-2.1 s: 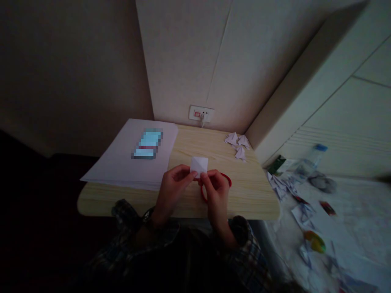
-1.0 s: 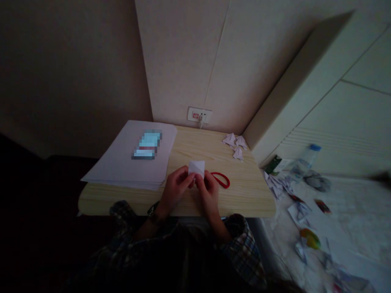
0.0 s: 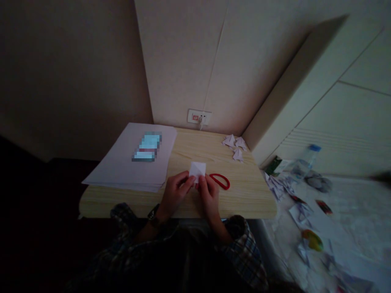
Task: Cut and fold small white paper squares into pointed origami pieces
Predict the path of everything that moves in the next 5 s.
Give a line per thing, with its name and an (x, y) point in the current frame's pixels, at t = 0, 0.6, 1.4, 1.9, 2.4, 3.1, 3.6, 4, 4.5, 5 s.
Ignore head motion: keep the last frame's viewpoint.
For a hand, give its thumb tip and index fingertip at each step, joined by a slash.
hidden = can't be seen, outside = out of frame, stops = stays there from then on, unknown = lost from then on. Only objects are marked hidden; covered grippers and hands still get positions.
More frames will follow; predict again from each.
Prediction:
small white paper square: (197, 172) (196, 155) (211, 69) (205, 73) (203, 79) (204, 79) (204, 77) (209, 76) (212, 79) (213, 80)
right hand: (194, 177)/(194, 170) (200, 160)/(200, 180) (213, 75)/(209, 95) (205, 78)/(205, 90) (202, 82)/(202, 95) (199, 86)/(205, 96) (200, 83)/(208, 98) (204, 83)/(210, 101) (208, 85)/(218, 101) (209, 87)/(211, 104)

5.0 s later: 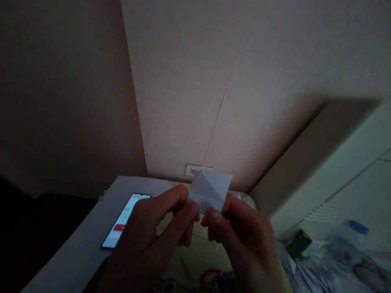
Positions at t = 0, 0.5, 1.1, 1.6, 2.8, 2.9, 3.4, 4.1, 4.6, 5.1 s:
small white paper square: (210, 191) (201, 188) (206, 190) (199, 204) (184, 218) (186, 218) (195, 212) (203, 194) (202, 191) (197, 195)
left hand: (196, 200)/(186, 240) (191, 199)/(185, 231) (192, 197)/(193, 214) (186, 192)/(187, 198) (190, 193)/(200, 190) (192, 194)/(197, 189) (184, 192)/(201, 192) (189, 207)/(201, 187) (188, 194)/(202, 189) (186, 200)/(195, 193)
right hand: (203, 206)/(204, 234) (200, 205)/(200, 232) (207, 200)/(203, 223) (199, 204)/(202, 213) (196, 219)/(190, 223) (198, 220)/(190, 224) (203, 219)/(195, 222) (205, 198)/(205, 207) (203, 198)/(209, 197) (200, 197)/(200, 208)

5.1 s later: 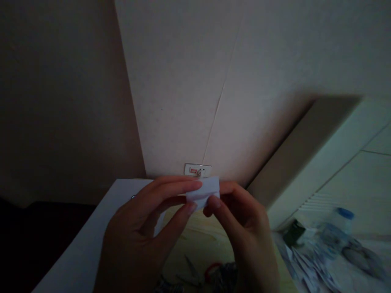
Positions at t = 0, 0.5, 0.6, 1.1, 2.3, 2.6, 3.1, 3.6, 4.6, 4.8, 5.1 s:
small white paper square: (203, 193) (202, 192) (204, 192) (206, 208) (207, 215) (207, 212) (206, 216) (206, 215) (205, 217) (201, 209) (202, 211)
left hand: (193, 198)/(202, 191) (191, 196)/(202, 188) (194, 197)/(204, 189) (200, 207)/(202, 190) (205, 210)/(200, 222) (201, 205)/(201, 216) (202, 205)/(195, 226) (203, 205)/(197, 224) (200, 209)/(198, 224) (196, 202)/(193, 217) (197, 203)/(196, 213)
right hand: (206, 194)/(206, 205) (205, 195)/(212, 215) (207, 195)/(213, 215) (208, 203)/(212, 212) (211, 204)/(217, 215) (211, 204)/(217, 216) (210, 204)/(218, 220) (210, 203)/(220, 221) (213, 201)/(221, 225) (203, 210)/(208, 221) (207, 205)/(217, 227)

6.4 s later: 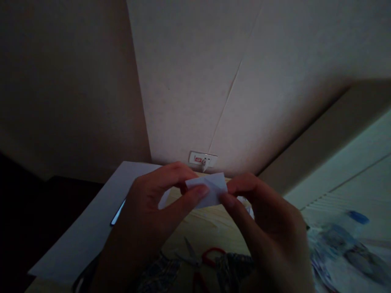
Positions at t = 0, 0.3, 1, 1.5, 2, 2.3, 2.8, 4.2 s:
small white paper square: (208, 190) (209, 193) (208, 194) (212, 200) (210, 200) (209, 197) (203, 187) (204, 197)
left hand: (206, 184)/(205, 200) (204, 185)/(204, 206) (206, 187)/(205, 204) (213, 190)/(202, 214) (203, 190)/(194, 215) (201, 188)/(196, 210) (199, 180)/(189, 203) (202, 184)/(200, 202)
right hand: (218, 192)/(220, 203) (216, 190)/(226, 211) (216, 190)/(229, 217) (216, 190)/(223, 214) (216, 189)/(217, 211) (213, 190)/(213, 205) (210, 191)/(212, 199) (211, 190)/(222, 210)

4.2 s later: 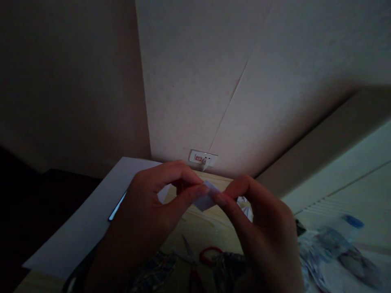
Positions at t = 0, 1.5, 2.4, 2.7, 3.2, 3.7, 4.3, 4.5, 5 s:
small white paper square: (206, 196) (207, 202) (217, 201) (221, 198) (226, 200) (228, 191) (210, 189) (208, 183) (214, 184)
left hand: (205, 184)/(202, 202) (213, 182)/(213, 196) (205, 183)/(209, 193) (200, 184)/(205, 193) (200, 182)/(206, 188) (207, 188)/(207, 192) (200, 175)/(203, 182) (207, 179)/(207, 180) (210, 178)/(213, 184)
right hand: (214, 190)/(224, 211) (218, 190)/(220, 203) (229, 187)/(230, 200) (236, 188)/(237, 200) (243, 186)/(245, 200) (243, 184)/(243, 191) (216, 186)/(215, 200) (214, 186)/(217, 202) (222, 182)/(223, 190)

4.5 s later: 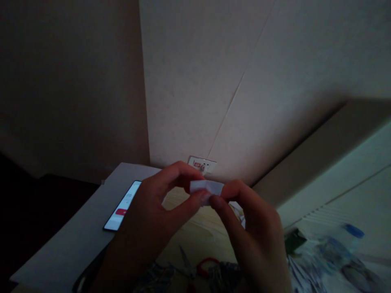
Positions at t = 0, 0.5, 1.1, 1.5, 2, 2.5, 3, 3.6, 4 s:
small white paper square: (206, 191) (212, 192) (212, 185) (215, 191) (225, 200) (219, 200) (215, 203) (209, 205) (211, 204)
left hand: (205, 187)/(205, 188) (208, 186)/(212, 192) (207, 188)/(208, 172) (205, 189)/(207, 179) (204, 192)/(211, 217) (208, 195)/(206, 190) (206, 200)/(215, 196) (197, 183)/(210, 200) (209, 189)/(213, 194)
right hand: (213, 194)/(215, 211) (220, 190)/(221, 198) (212, 195)/(214, 188) (231, 190)/(226, 188) (243, 189)/(241, 185) (226, 193)/(233, 182) (221, 198)/(222, 189) (229, 195)/(217, 202) (229, 193)/(219, 200)

